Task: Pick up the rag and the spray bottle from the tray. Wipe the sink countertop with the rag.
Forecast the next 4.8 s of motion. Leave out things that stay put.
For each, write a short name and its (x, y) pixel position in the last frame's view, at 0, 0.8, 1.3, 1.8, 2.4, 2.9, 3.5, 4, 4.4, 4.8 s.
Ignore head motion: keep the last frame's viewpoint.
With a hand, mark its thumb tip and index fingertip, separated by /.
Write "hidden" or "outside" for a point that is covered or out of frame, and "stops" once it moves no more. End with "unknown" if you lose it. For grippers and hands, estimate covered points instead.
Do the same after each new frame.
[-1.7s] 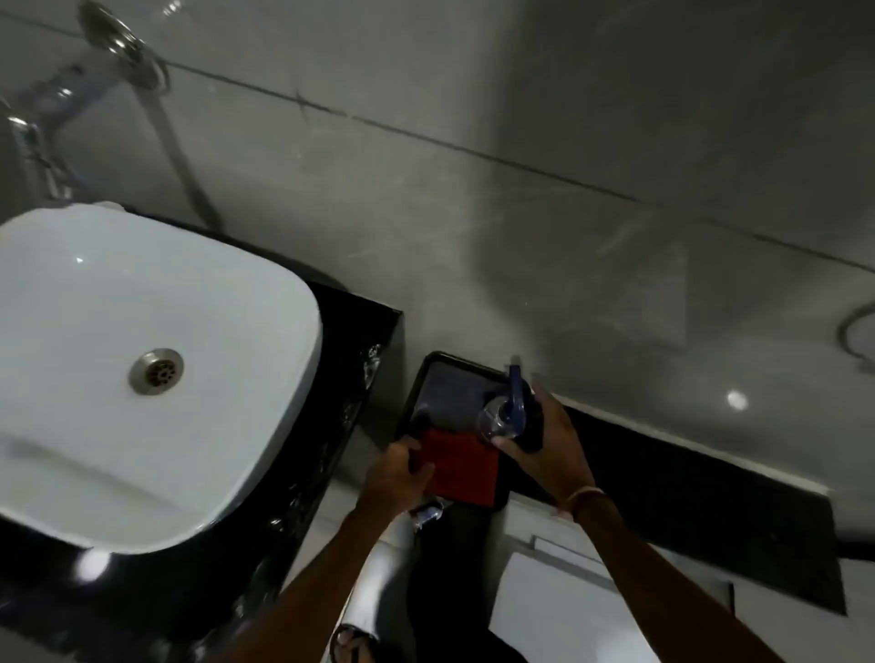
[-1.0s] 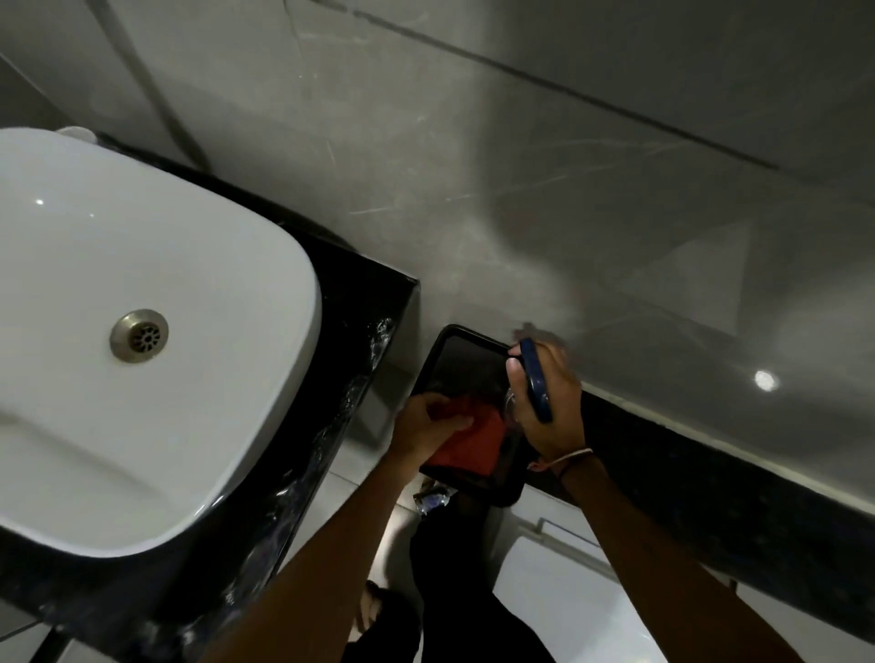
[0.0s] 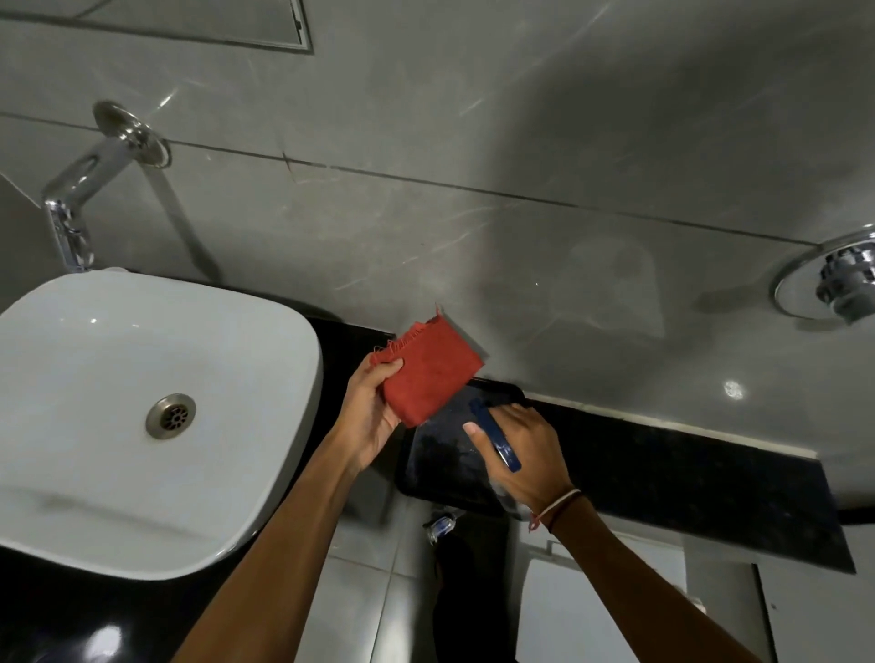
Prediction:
red rag: (429, 370) (403, 391) (393, 398) (402, 364) (366, 359) (326, 485) (345, 425) (345, 434) (234, 643) outside
clear spray bottle with blue trigger: (503, 462) (499, 404) stops
left hand: (401, 362)/(404, 347) (413, 396)/(416, 368) (390, 321)/(379, 282) (170, 552)/(165, 476) (183, 543)/(187, 465) (171, 539)/(178, 467) (171, 530)/(179, 463) (162, 529)/(178, 467) (120, 540)/(108, 463) outside
right hand: (471, 418)/(482, 427) (505, 385)/(513, 354) unknown

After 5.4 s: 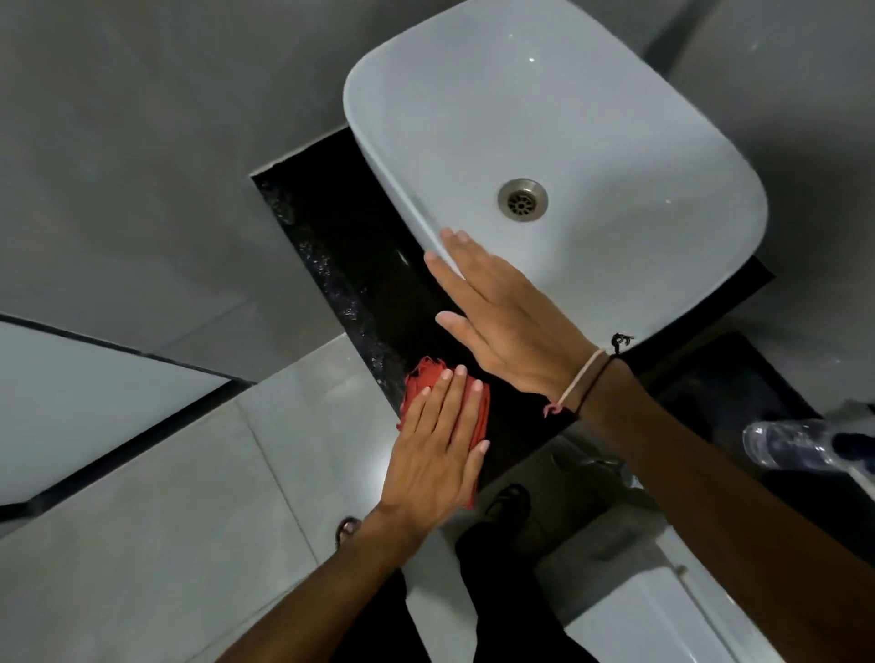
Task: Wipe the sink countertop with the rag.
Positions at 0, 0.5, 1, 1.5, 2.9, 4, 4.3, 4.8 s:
red rag: (444, 414) (334, 222) (290, 217) (420, 363) (435, 422) (300, 195) (299, 236) (450, 418)
left hand: (481, 437)/(470, 382) (343, 236)/(358, 205) (311, 217)/(291, 182) (434, 405)/(457, 360) (477, 450)/(470, 396) (318, 199)/(319, 163) (331, 251)/(306, 223) (492, 459)/(500, 414)
right hand: (444, 311)/(440, 252) (432, 291)/(438, 227) (418, 309)/(436, 224) (413, 312)/(431, 226) (415, 287)/(428, 219) (448, 304)/(461, 235) (442, 300)/(457, 235) (496, 296)/(511, 267)

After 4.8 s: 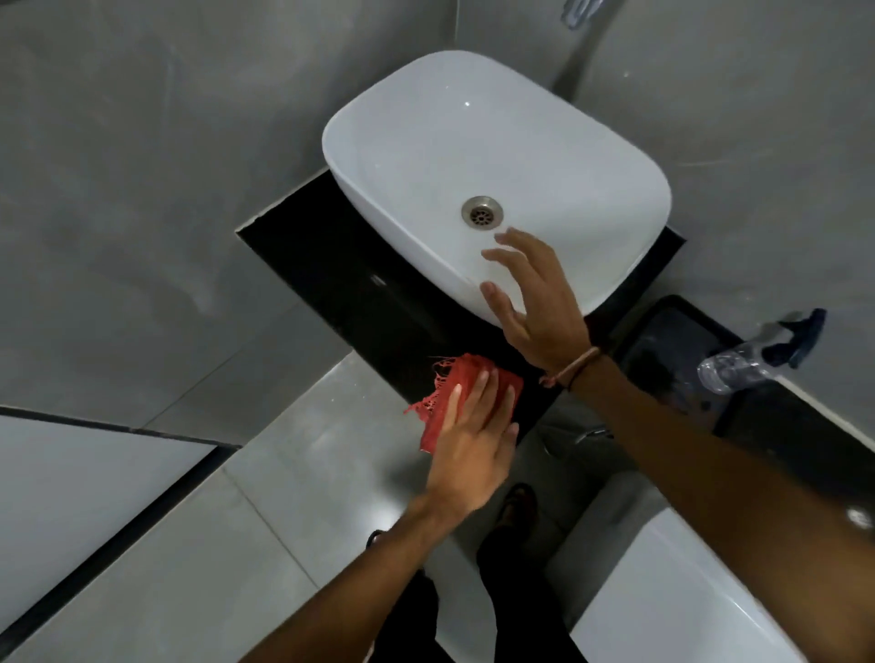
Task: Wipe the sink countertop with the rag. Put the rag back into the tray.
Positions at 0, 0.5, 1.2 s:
red rag: (465, 401) (472, 406) (679, 403)
left hand: (510, 424)/(505, 388) (490, 416)/(449, 418) (660, 400)/(652, 364)
right hand: (490, 280)/(494, 257) (491, 398)/(506, 372) (699, 418)/(688, 411)

